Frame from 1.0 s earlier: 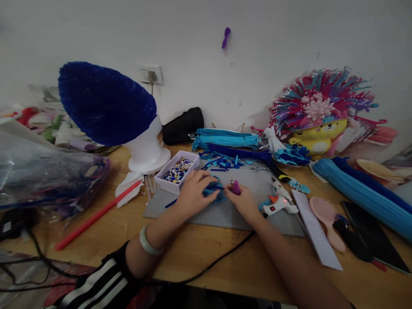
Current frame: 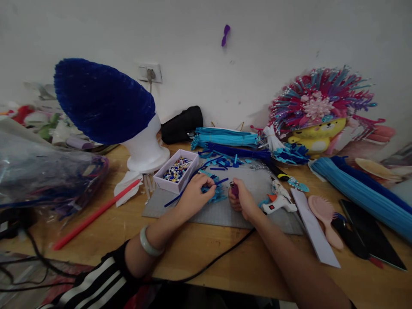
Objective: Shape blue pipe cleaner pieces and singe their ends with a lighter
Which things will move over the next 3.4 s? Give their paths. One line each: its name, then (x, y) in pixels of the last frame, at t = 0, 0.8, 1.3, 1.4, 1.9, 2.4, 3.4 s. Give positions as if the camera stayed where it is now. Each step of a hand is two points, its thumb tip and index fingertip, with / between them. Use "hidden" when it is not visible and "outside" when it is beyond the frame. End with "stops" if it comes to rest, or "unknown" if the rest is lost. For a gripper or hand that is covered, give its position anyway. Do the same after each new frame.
purple lighter: (234, 190) (234, 190) (235, 190) (235, 190) (238, 175) (225, 167) hidden
left hand: (212, 186)/(212, 191) (213, 187)/(212, 192) (213, 187)/(212, 193) (213, 187)/(212, 193) (207, 179)/(209, 181) (205, 179)/(208, 177) (217, 188)/(217, 193)

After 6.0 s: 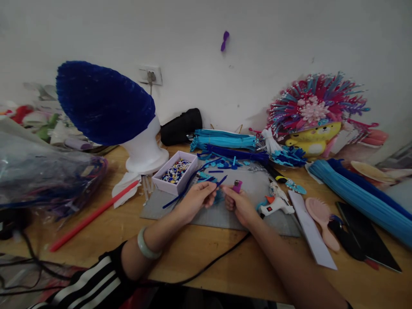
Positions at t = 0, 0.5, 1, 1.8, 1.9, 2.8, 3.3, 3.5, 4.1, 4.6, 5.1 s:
purple lighter: (237, 187) (240, 185) (234, 190) (234, 192) (234, 193) (233, 193) (240, 177) (229, 170) (222, 171) stops
short dark blue pipe cleaner piece: (221, 182) (227, 185) (217, 192) (220, 185) (219, 186) (220, 187) hidden hidden hidden hidden hidden
left hand: (220, 183)/(214, 194) (216, 189)/(215, 183) (214, 193)/(216, 193) (212, 188)/(212, 192) (212, 188)/(212, 192) (214, 189)/(213, 194) (204, 179)/(206, 180) (206, 182)/(208, 181) (205, 181)/(210, 183) stops
right hand: (222, 186)/(223, 191) (224, 187)/(226, 192) (221, 194)/(221, 195) (230, 179)/(233, 198) (230, 182)/(232, 198) (230, 179)/(232, 200) (229, 180)/(230, 186) (225, 173)/(227, 178) (223, 171)/(220, 171) (222, 171)/(218, 171) (224, 172)/(221, 172)

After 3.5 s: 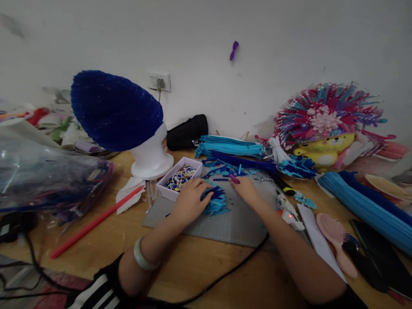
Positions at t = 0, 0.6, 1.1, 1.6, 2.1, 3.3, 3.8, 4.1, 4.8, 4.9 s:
purple lighter: (234, 179) (227, 179) (226, 178) (225, 177) (241, 201) (238, 202) (238, 203) (238, 203) (238, 198) (238, 200)
short dark blue pipe cleaner piece: (221, 179) (221, 179) (221, 179) (220, 178) (227, 199) (227, 194) (227, 196) (228, 198) (225, 191) (227, 194)
left hand: (210, 191)/(213, 190) (210, 191)/(215, 193) (211, 191)/(215, 193) (210, 190)/(215, 194) (219, 196)/(219, 202) (215, 191)/(211, 201) (217, 193)/(213, 203) (217, 194)/(213, 204) (216, 188)/(216, 199) (219, 191)/(218, 202)
right hand: (230, 182)/(232, 187) (227, 180)/(224, 179) (227, 179)/(222, 178) (229, 180)/(226, 180) (231, 201)/(229, 202) (235, 191)/(237, 208) (235, 194)/(236, 209) (234, 192)/(235, 210) (223, 201)/(223, 203) (223, 201)/(224, 202)

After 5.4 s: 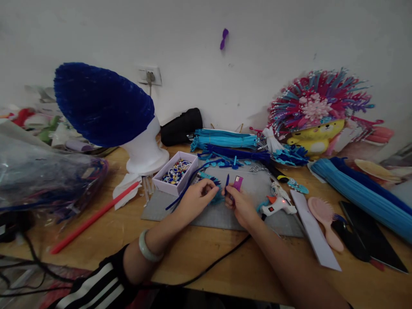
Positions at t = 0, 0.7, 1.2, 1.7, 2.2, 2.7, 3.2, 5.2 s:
purple lighter: (238, 183) (232, 188) (232, 191) (233, 193) (232, 194) (237, 181) (226, 162) (235, 191)
short dark blue pipe cleaner piece: (227, 183) (216, 192) (217, 183) (219, 185) (220, 187) (214, 179) hidden hidden
left hand: (217, 189)/(216, 192) (213, 193)/(215, 195) (211, 185)/(210, 190) (213, 188)/(211, 193) (214, 189)/(212, 194) (208, 182)/(209, 186) (207, 183)/(209, 181) (213, 185)/(210, 194)
right hand: (225, 186)/(225, 190) (221, 193)/(221, 195) (230, 179)/(232, 198) (228, 179)/(232, 198) (228, 181)/(232, 199) (229, 178)/(229, 189) (227, 166)/(226, 166) (232, 178)/(234, 196)

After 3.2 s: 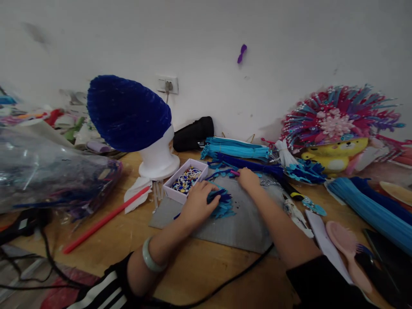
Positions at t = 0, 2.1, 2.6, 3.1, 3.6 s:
purple lighter: (235, 173) (245, 206) (246, 204) (246, 206) (245, 209)
left hand: (216, 195)/(219, 192) (223, 199)/(220, 208) (223, 199)/(220, 208) (223, 199)/(220, 208) (221, 195)/(217, 205)
right hand: (236, 177)/(235, 177) (242, 192)/(243, 211) (244, 190)/(244, 211) unknown

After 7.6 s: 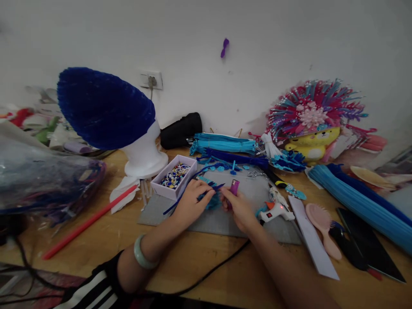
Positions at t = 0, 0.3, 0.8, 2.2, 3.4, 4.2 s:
purple lighter: (234, 187) (241, 181) (237, 185) (234, 184) (237, 185) (238, 187)
short dark blue pipe cleaner piece: (218, 187) (211, 182) hidden hidden hidden hidden
bunch of short light and dark blue pipe cleaner pieces: (212, 197) (212, 197) (212, 197) (212, 196) (224, 201) (198, 177)
left hand: (212, 190)/(215, 195) (205, 183)/(208, 186) (194, 178)/(195, 178) (216, 206)/(210, 189) (216, 205)/(221, 200) (207, 178)/(207, 176)
right hand: (221, 187)/(223, 193) (238, 186)/(237, 179) (235, 188)/(233, 181) (230, 191)/(224, 181) (237, 185)/(232, 180) (207, 208)/(203, 210)

